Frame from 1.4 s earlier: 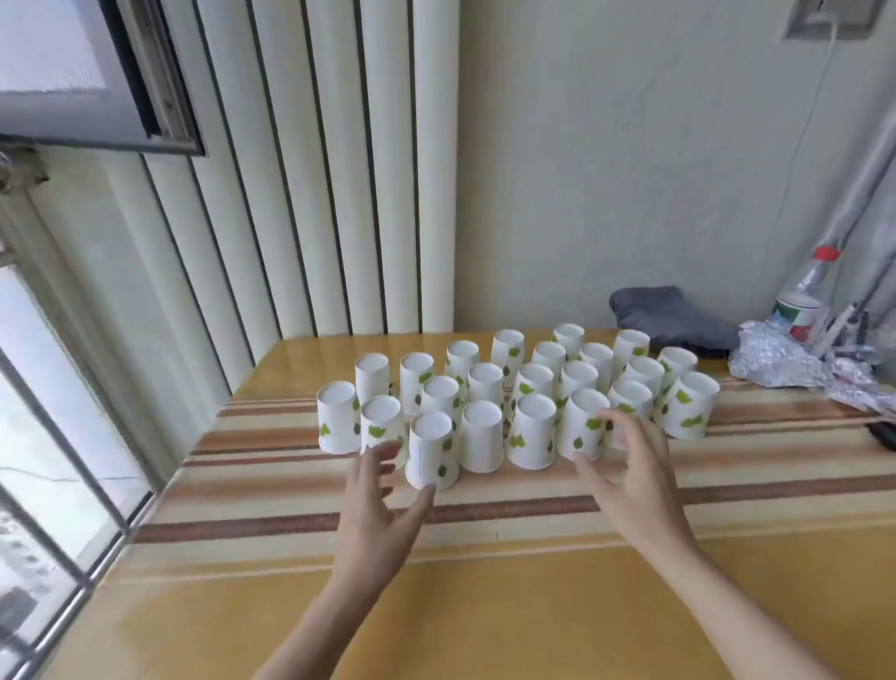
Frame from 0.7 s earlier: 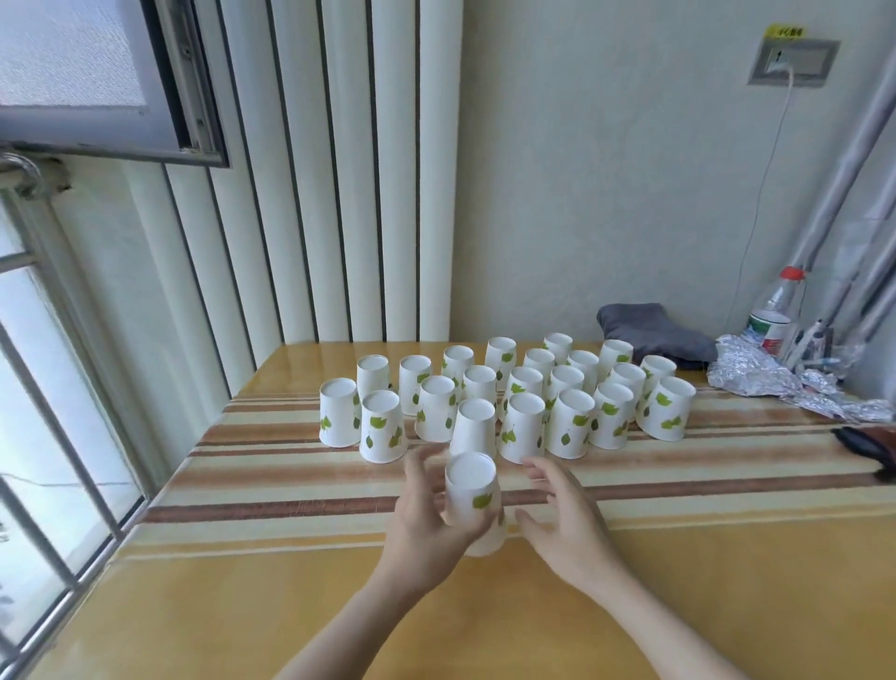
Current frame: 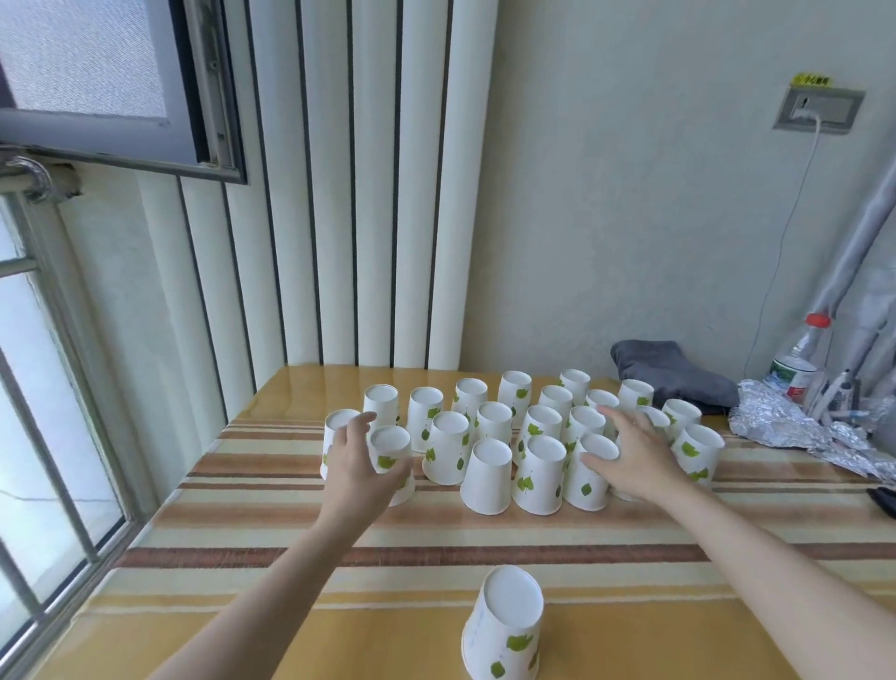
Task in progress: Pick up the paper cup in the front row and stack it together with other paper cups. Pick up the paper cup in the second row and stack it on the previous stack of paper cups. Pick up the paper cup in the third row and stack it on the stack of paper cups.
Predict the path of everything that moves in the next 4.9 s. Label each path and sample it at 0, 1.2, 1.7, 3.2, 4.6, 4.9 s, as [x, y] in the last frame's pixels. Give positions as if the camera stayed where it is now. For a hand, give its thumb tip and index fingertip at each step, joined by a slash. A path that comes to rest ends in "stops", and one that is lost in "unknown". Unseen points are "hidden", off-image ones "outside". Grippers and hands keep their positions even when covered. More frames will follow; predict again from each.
white leaf-print paper cup: [391, 463] [515, 647] outside hidden hidden hidden
white leaf-print paper cup: [591, 471] [585, 551] [515, 630] outside hidden hidden
white leaf-print paper cup: [337, 437] [337, 437] [337, 437] [529, 580] hidden hidden
white leaf-print paper cup: [637, 465] [637, 465] [637, 465] [650, 500] [504, 611] [504, 611]
left hand: [413, 458]/[376, 417] [534, 672]/[513, 585] [322, 506]/[295, 460] [574, 642]/[528, 534] [464, 449]/[435, 414] [470, 446]/[437, 421]
right hand: [582, 454]/[594, 409] [577, 548]/[591, 475] [500, 641]/[505, 553] [637, 490]/[667, 482] [536, 484]/[560, 440] [526, 480]/[546, 450]

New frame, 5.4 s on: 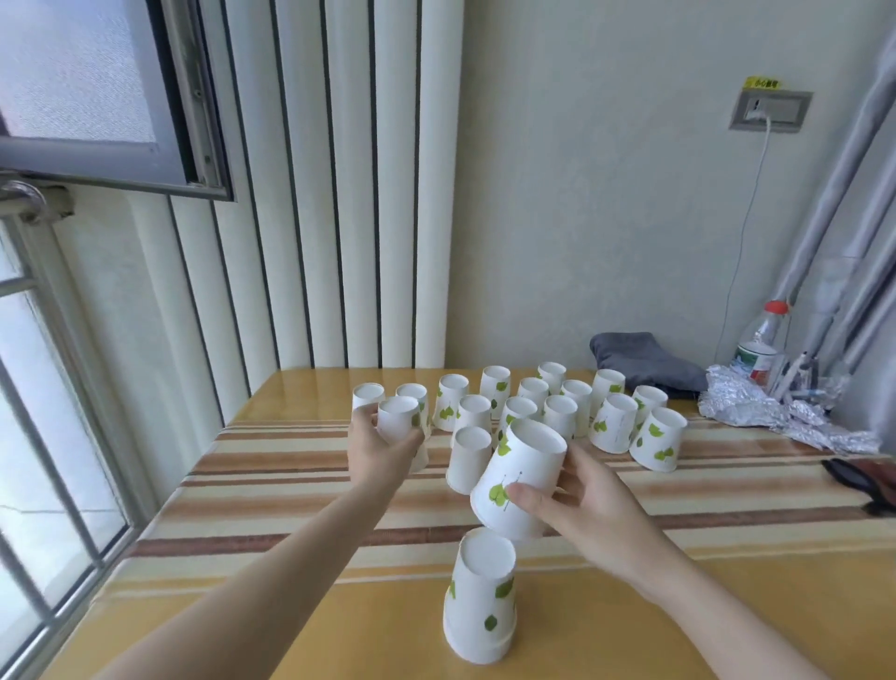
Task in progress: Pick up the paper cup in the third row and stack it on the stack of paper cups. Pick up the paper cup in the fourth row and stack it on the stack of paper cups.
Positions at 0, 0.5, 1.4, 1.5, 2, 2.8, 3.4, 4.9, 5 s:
white leaf-print paper cup: [518, 478] [482, 608] hidden hidden hidden hidden hidden hidden hidden
white leaf-print paper cup: [400, 430] [462, 453] [479, 578] [477, 573] [477, 573] hidden hidden hidden hidden
white leaf-print paper cup: [469, 458] [469, 458] [469, 458] [469, 458] [471, 455] [492, 577] hidden hidden hidden
white leaf-print paper cup: [658, 439] [658, 439] [658, 439] [658, 439] [669, 435] [548, 482] [488, 574] [491, 610] [491, 610]
white leaf-print paper cup: [367, 398] [367, 398] [367, 398] [367, 398] [367, 398] [367, 398] [367, 398] [518, 511] [510, 531]
white leaf-print paper cup: [559, 415] [559, 415] [559, 415] [559, 415] [559, 415] [559, 415] [559, 415] [584, 432] [583, 435]
left hand: [420, 427]/[384, 405] [485, 465]/[447, 415] [491, 571]/[494, 557] [473, 508]/[481, 501] [489, 463]/[463, 430] [512, 607]/[500, 542] [365, 529]/[362, 487] [535, 534]/[522, 474] [531, 555]/[518, 498]
right hand: [510, 490]/[516, 442] [467, 611]/[479, 548] [658, 455]/[698, 435] [647, 440]/[688, 422] [647, 425]/[680, 423] [539, 479]/[547, 436] [479, 606]/[481, 525] [577, 417]/[588, 400] [579, 423]/[587, 401]

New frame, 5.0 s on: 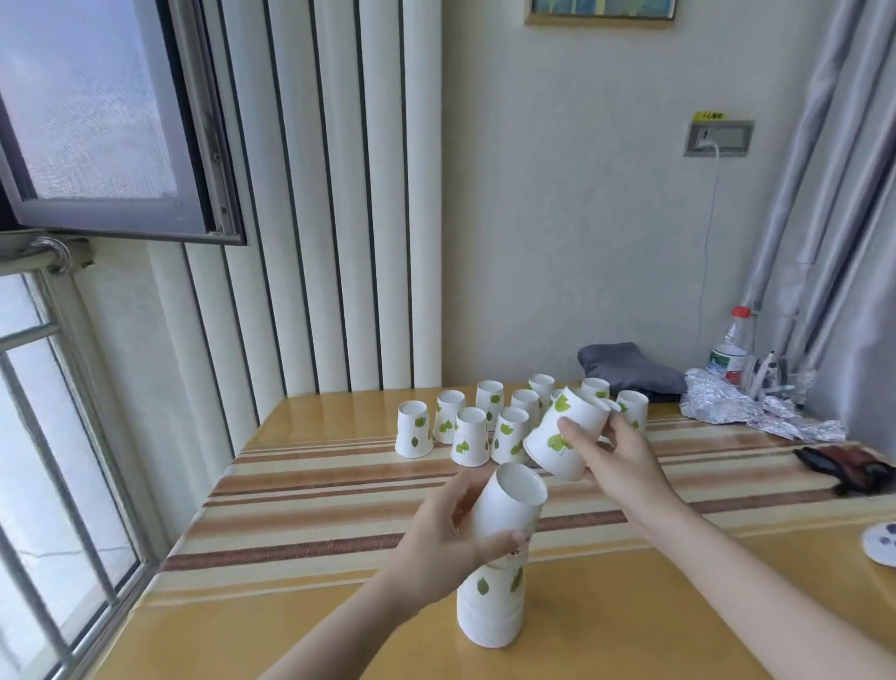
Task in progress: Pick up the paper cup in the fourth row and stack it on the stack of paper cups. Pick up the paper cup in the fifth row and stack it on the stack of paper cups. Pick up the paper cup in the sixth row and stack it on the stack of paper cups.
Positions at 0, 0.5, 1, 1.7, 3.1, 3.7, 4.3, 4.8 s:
white leaf-print paper cup: [503, 515] [491, 576] hidden hidden hidden hidden hidden hidden
white leaf-print paper cup: [564, 432] [509, 492] [490, 550] hidden hidden hidden hidden hidden
white leaf-print paper cup: [413, 428] [413, 428] [413, 428] [412, 415] [487, 574] hidden hidden hidden
white leaf-print paper cup: [510, 435] [510, 435] [510, 435] [510, 436] [502, 485] [491, 550] stops
white leaf-print paper cup: [470, 436] [470, 436] [470, 436] [470, 436] [470, 436] [470, 436] [469, 424] [456, 387]
left hand: [522, 533]/[509, 487] [481, 597]/[481, 521] [407, 464]/[400, 427] [433, 420]/[412, 407] [421, 576]/[456, 502] [459, 439]/[445, 413] [482, 410]/[461, 399] [467, 382]/[448, 360]
right hand: [558, 419]/[565, 401] [501, 497]/[505, 453] [542, 473]/[513, 429] [493, 435]/[509, 417] [498, 500]/[497, 451] [533, 454]/[518, 429] [519, 412]/[533, 391] [515, 389]/[525, 389]

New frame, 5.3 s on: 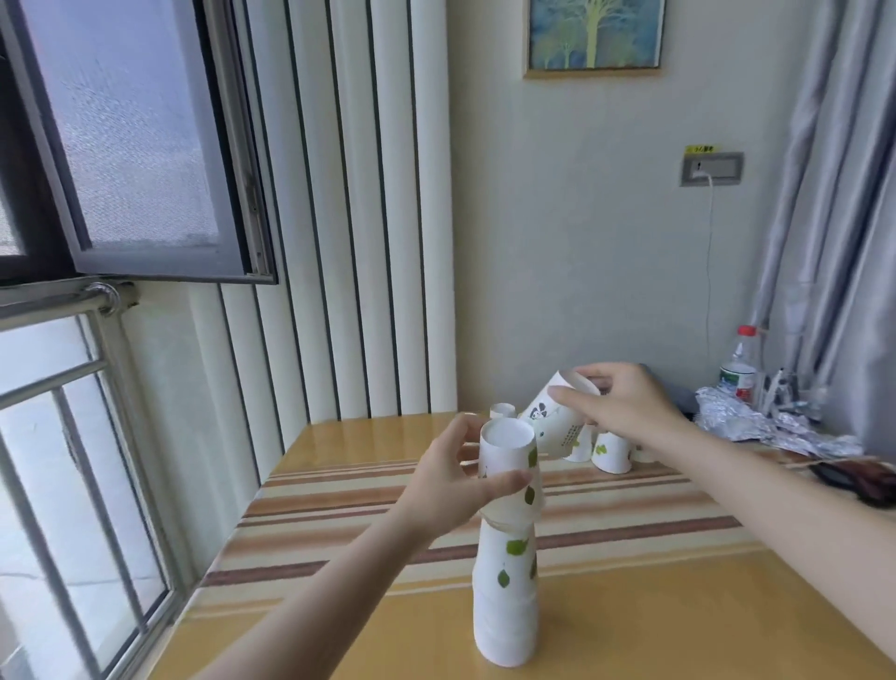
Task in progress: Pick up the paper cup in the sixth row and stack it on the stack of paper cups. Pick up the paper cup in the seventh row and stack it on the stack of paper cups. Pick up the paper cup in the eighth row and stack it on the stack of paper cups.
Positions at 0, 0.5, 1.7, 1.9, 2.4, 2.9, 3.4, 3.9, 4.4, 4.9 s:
white leaf-print paper cup: [510, 470] [506, 552] hidden hidden hidden hidden hidden hidden hidden hidden
white leaf-print paper cup: [557, 414] [524, 470] hidden hidden [505, 522] hidden hidden hidden hidden hidden
white leaf-print paper cup: [464, 435] [464, 435] [467, 436] [467, 425] [497, 415] [511, 520] [506, 562] hidden hidden hidden
white leaf-print paper cup: [612, 451] hidden [611, 445] [612, 447] [611, 443] [567, 427] [512, 491] [504, 554] stops
left hand: [526, 476]/[503, 436] [518, 588]/[507, 510] [479, 430]/[451, 415] [480, 416]/[457, 404] [508, 412]/[490, 391] [531, 534]/[511, 490] [442, 553]/[461, 478] [463, 445]/[469, 420] [508, 429]/[477, 407] [518, 408]/[498, 398]
right hand: [548, 390]/[557, 381] [517, 456]/[526, 430] [607, 453]/[610, 431] [602, 444]/[627, 423] [594, 428]/[617, 422] [566, 407]/[567, 395] [501, 481]/[502, 452] [568, 432]/[568, 429] [564, 436]/[592, 422] [562, 424]/[578, 412]

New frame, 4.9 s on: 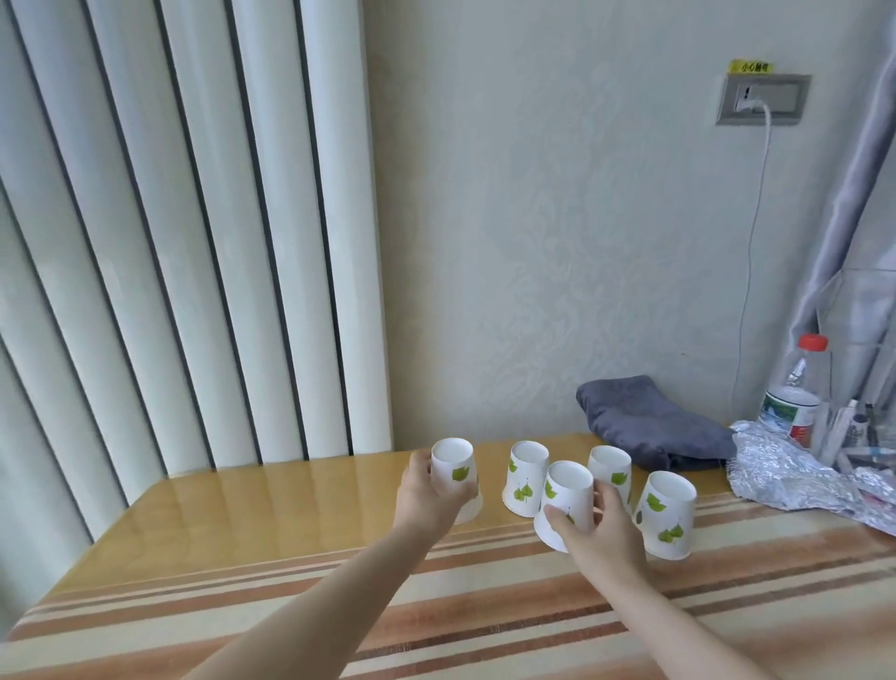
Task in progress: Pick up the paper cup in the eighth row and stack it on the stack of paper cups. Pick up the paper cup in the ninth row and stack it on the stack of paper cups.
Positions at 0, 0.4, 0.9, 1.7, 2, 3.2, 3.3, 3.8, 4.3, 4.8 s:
white leaf-print paper cup: [455, 478] [407, 553] outside hidden hidden hidden hidden hidden hidden hidden
white leaf-print paper cup: [564, 505] [585, 525] outside outside outside outside outside outside hidden hidden
white leaf-print paper cup: [525, 478] [525, 478] [525, 478] [525, 478] [525, 478] [495, 442] [478, 433] outside outside hidden
white leaf-print paper cup: [665, 515] [665, 515] [665, 515] [665, 515] [665, 515] [660, 508] [646, 506] outside outside outside
left hand: [475, 478]/[444, 455] [430, 584]/[414, 484] unknown
right hand: [547, 508]/[573, 484] [562, 538]/[597, 506] outside unknown

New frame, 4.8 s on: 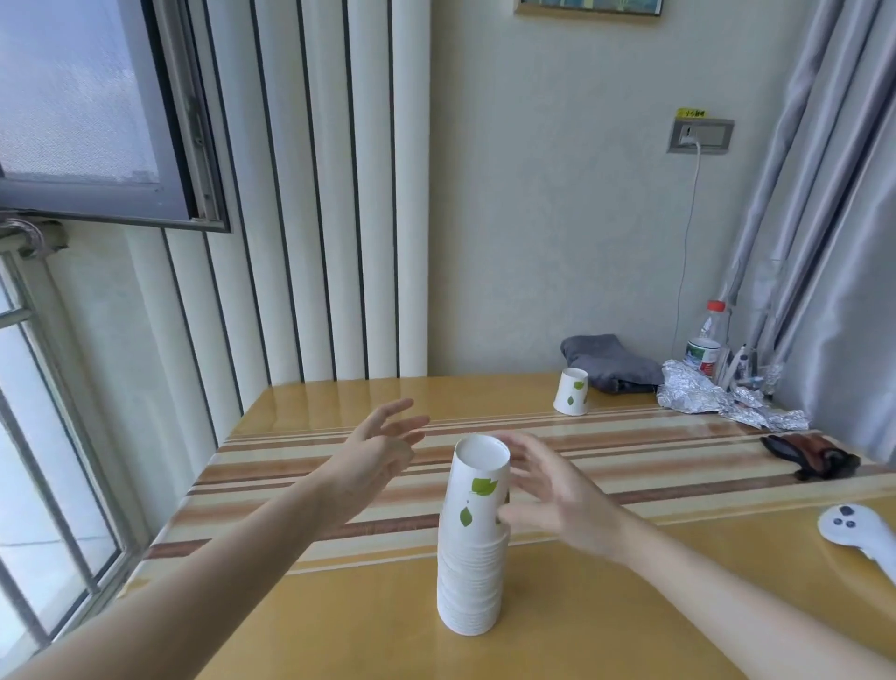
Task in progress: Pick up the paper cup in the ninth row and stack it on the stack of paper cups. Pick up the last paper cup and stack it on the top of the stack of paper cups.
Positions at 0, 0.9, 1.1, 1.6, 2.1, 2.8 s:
white leaf-print paper cup: [571, 391] [556, 385] [526, 376] [477, 360] [458, 374] [467, 365]
left hand: [406, 464]/[421, 405] [489, 394]/[496, 405] [470, 370]/[474, 373] [467, 348]/[454, 337] [464, 347]/[467, 356] [484, 347]/[459, 326]
right hand: [496, 504]/[486, 442] [547, 377]/[558, 376] [538, 390]/[569, 383] [486, 371]/[513, 342] [453, 372]/[459, 358] [455, 362]/[467, 335]

